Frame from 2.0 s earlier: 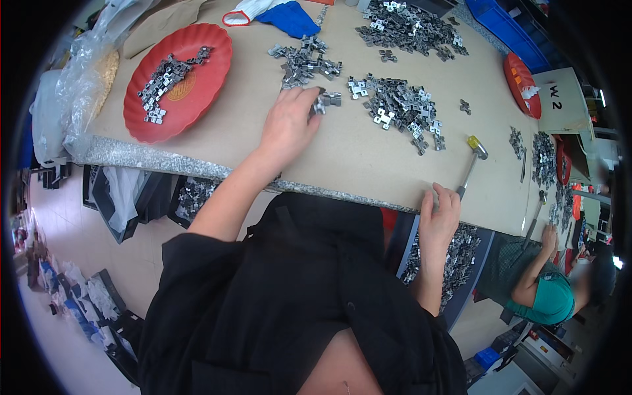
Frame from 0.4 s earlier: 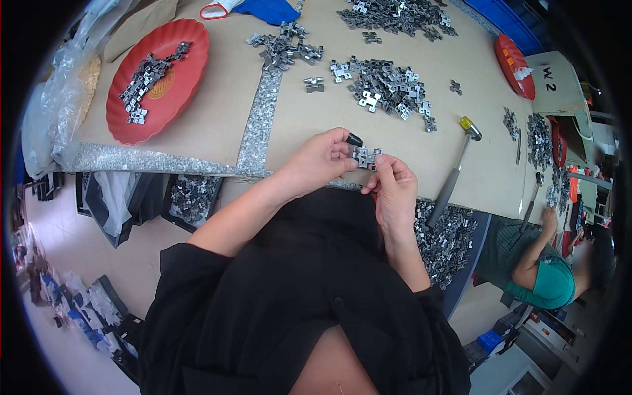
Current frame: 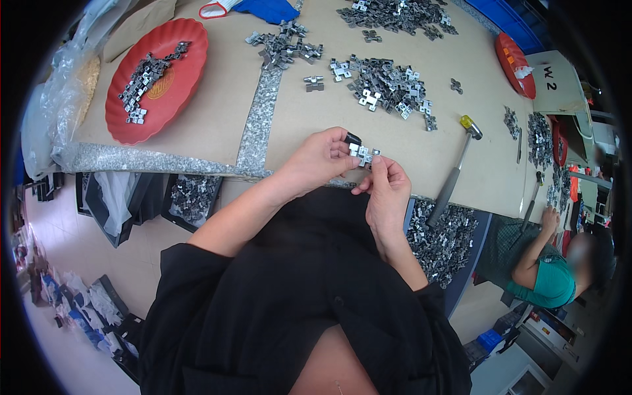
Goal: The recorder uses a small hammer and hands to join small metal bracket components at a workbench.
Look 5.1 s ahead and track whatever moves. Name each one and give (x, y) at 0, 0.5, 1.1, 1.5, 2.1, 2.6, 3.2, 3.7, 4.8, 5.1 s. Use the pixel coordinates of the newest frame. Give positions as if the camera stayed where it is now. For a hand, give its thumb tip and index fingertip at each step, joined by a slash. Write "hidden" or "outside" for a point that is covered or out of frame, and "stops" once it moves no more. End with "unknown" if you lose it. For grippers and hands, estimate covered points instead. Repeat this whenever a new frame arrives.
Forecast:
small metal hinge leaf: (355, 152) (354, 157) (361, 141) (363, 150) (363, 146) (363, 152) (359, 145) (361, 143) (363, 134) (364, 138)
small metal bracket with holes: (368, 157) (365, 166) (360, 158) (360, 165) (359, 160) (359, 165) (353, 158) (356, 156) (353, 140) (353, 143)
left hand: (360, 161)/(360, 150) (359, 165)/(357, 149) (363, 153)/(354, 165) (364, 160)/(352, 173) (364, 161)/(353, 170) (362, 167)/(351, 177) (357, 142)/(352, 166) (350, 138)/(351, 159) (353, 153)/(347, 130) (351, 155)/(350, 132)
right hand: (381, 157)/(371, 161) (377, 161)/(374, 158) (376, 146)/(366, 146) (370, 158)/(366, 163) (370, 155)/(364, 158) (368, 162)/(361, 164) (365, 156)/(360, 159) (365, 158)/(361, 157) (367, 148)/(360, 159) (445, 178)/(465, 176)

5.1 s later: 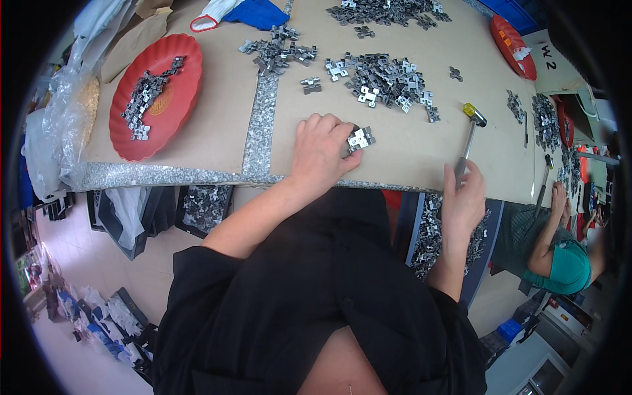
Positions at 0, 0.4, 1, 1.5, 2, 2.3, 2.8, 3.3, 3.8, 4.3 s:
small hammer with yellow tip: (464, 156) (470, 165) (394, 183) (397, 183) (404, 179) (401, 182) (415, 175) (475, 165) (463, 156) (463, 157)
small metal hinge leaf: (366, 135) (367, 135) (364, 137) (367, 137) (368, 139) (369, 138) (368, 136) (368, 137) (309, 96) hidden
small metal bracket with holes: (355, 141) (356, 140) (357, 141) (357, 139) (358, 141) (359, 139) (357, 136) (358, 138) (298, 104) hidden
left hand: (355, 153)/(352, 130) (358, 150)/(354, 133) (361, 151)/(354, 133) (354, 153)/(347, 136) (354, 156)/(348, 138) (355, 155)/(347, 137) (359, 151)/(344, 134) (359, 153)/(345, 133) (306, 125)/(281, 104) (325, 100)/(314, 81)
right hand: (452, 169)/(471, 165) (459, 209)/(462, 200) (408, 230)/(403, 224) (410, 231)/(408, 222) (413, 229)/(408, 224) (411, 230)/(407, 224) (420, 223)/(411, 221) (462, 198)/(464, 195) (452, 189)/(466, 186) (453, 179)/(463, 173)

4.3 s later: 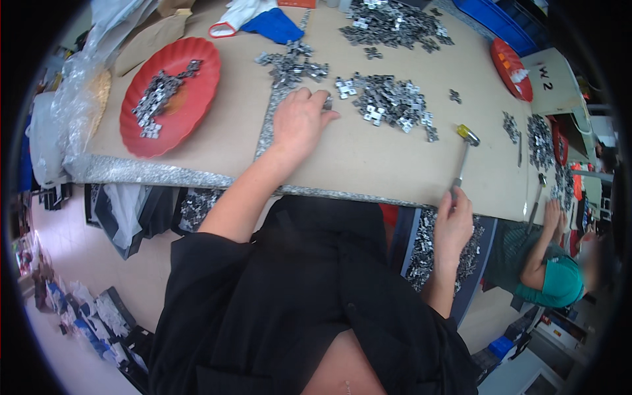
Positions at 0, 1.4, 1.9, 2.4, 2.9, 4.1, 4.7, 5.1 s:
small hammer with yellow tip: (459, 175) (459, 175) (459, 175) (459, 175) (459, 175) (459, 175) (414, 193) (392, 193)
small metal hinge leaf: (327, 102) (362, 158) (363, 163) (360, 166) (364, 163) (365, 144) (370, 146) (370, 147)
small metal bracket with holes: (432, 134) (375, 168) (371, 169) (370, 180) (367, 179) (357, 150) stops
left hand: (333, 117)/(324, 98) (363, 165)/(368, 159) (366, 167)/(368, 160) (367, 183)/(366, 158) (368, 173)/(358, 185) (355, 161)/(349, 141) (355, 162)/(353, 142) (356, 162)/(354, 143)
right hand: (450, 196)/(459, 191) (384, 173)/(383, 161) (377, 171)/(376, 162) (373, 169)/(370, 169) (376, 165)/(370, 170) (430, 170)/(449, 170) (415, 231)/(411, 225) (402, 230)/(404, 220)

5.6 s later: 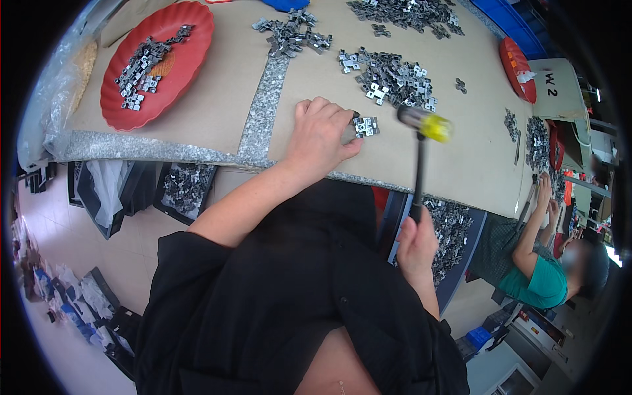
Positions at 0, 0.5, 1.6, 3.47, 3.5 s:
small hammer with yellow tip: (420, 180) (454, 174) stops
small metal hinge leaf: (372, 125) (373, 124) (274, 67) hidden hidden
small metal bracket with holes: (361, 127) (361, 129) (259, 70) hidden hidden
left hand: (356, 141)/(351, 121) (358, 142)/(350, 123) (266, 88)/(247, 75) (290, 72)/(284, 57) (293, 76)/(288, 61)
right hand: (408, 220)/(415, 205) (444, 201)/(452, 196) (400, 150)/(390, 163) (397, 113)/(400, 104) (399, 113)/(401, 104)

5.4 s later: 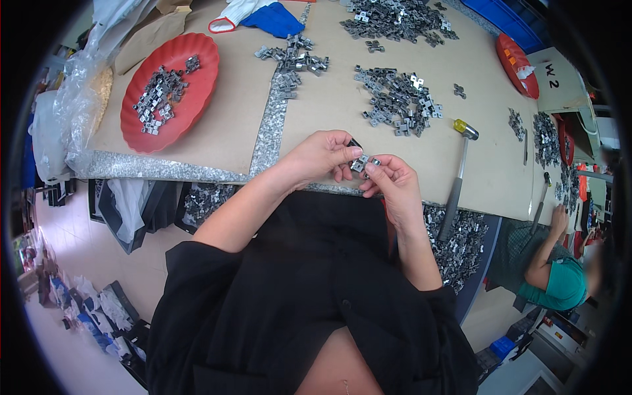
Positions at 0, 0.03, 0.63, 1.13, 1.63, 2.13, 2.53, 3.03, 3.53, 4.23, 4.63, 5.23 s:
small hammer with yellow tip: (459, 176) (459, 176) (459, 176) (459, 176) (459, 176) (459, 176) (459, 176) (459, 176) (459, 176) (402, 192) (394, 194) (396, 195)
small metal hinge leaf: (357, 158) (356, 158) (354, 159) (355, 161) (354, 159) (354, 163) (366, 150) (363, 153) (369, 141) (370, 148) stops
small metal bracket with holes: (365, 166) (365, 166) (362, 167) (361, 170) (361, 175) (359, 178) (367, 166) (362, 169) (359, 149) stops
left hand: (364, 151)/(360, 159) (364, 151)/(360, 159) (359, 147)/(359, 162) (359, 157)/(358, 164) (360, 174)/(353, 159) (357, 174)/(354, 152) (369, 157)/(357, 172) (366, 160)/(352, 172) (361, 167)/(346, 146) (353, 160)/(352, 142) stops
right hand: (371, 168)/(369, 164) (371, 167)/(368, 164) (368, 164)/(367, 167) (366, 165)/(366, 169) (368, 162)/(362, 166) (361, 166)/(360, 170) (381, 153)/(374, 159) (371, 159)/(368, 164) (397, 160)/(404, 156) (404, 235)/(402, 227) stops

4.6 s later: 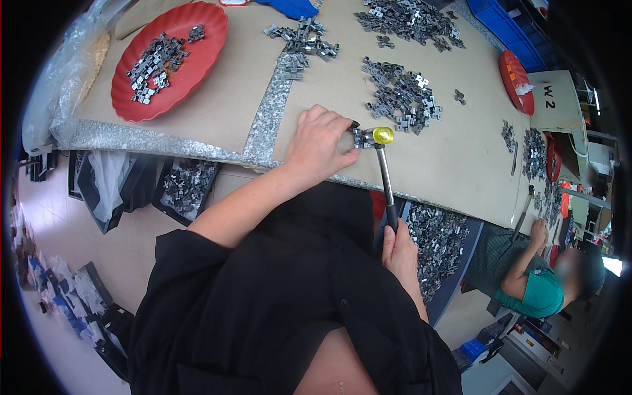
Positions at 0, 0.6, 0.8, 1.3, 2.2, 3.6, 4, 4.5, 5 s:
small hammer with yellow tip: (387, 189) (388, 189) (438, 184) (454, 172) stops
small metal hinge leaf: hidden hidden hidden hidden (288, 80) (348, 143) (352, 144) stops
small metal bracket with holes: hidden hidden hidden hidden hidden (398, 121) (361, 154) (356, 156) (356, 158)
left hand: (353, 150)/(352, 130) (353, 152)/(350, 133) (353, 150)/(350, 130) (354, 153)/(349, 136) (297, 84)/(285, 73) (346, 145)/(343, 137) (351, 145)/(353, 142) (349, 150)/(355, 146) (348, 151)/(353, 148)
right hand: (389, 230)/(395, 219) (389, 232)/(392, 222) (420, 222)/(427, 213) (423, 172)/(423, 165) (368, 146)/(360, 144) (407, 134)/(406, 117) (373, 152)/(365, 147) (366, 153)/(361, 151) (365, 154)/(365, 153)

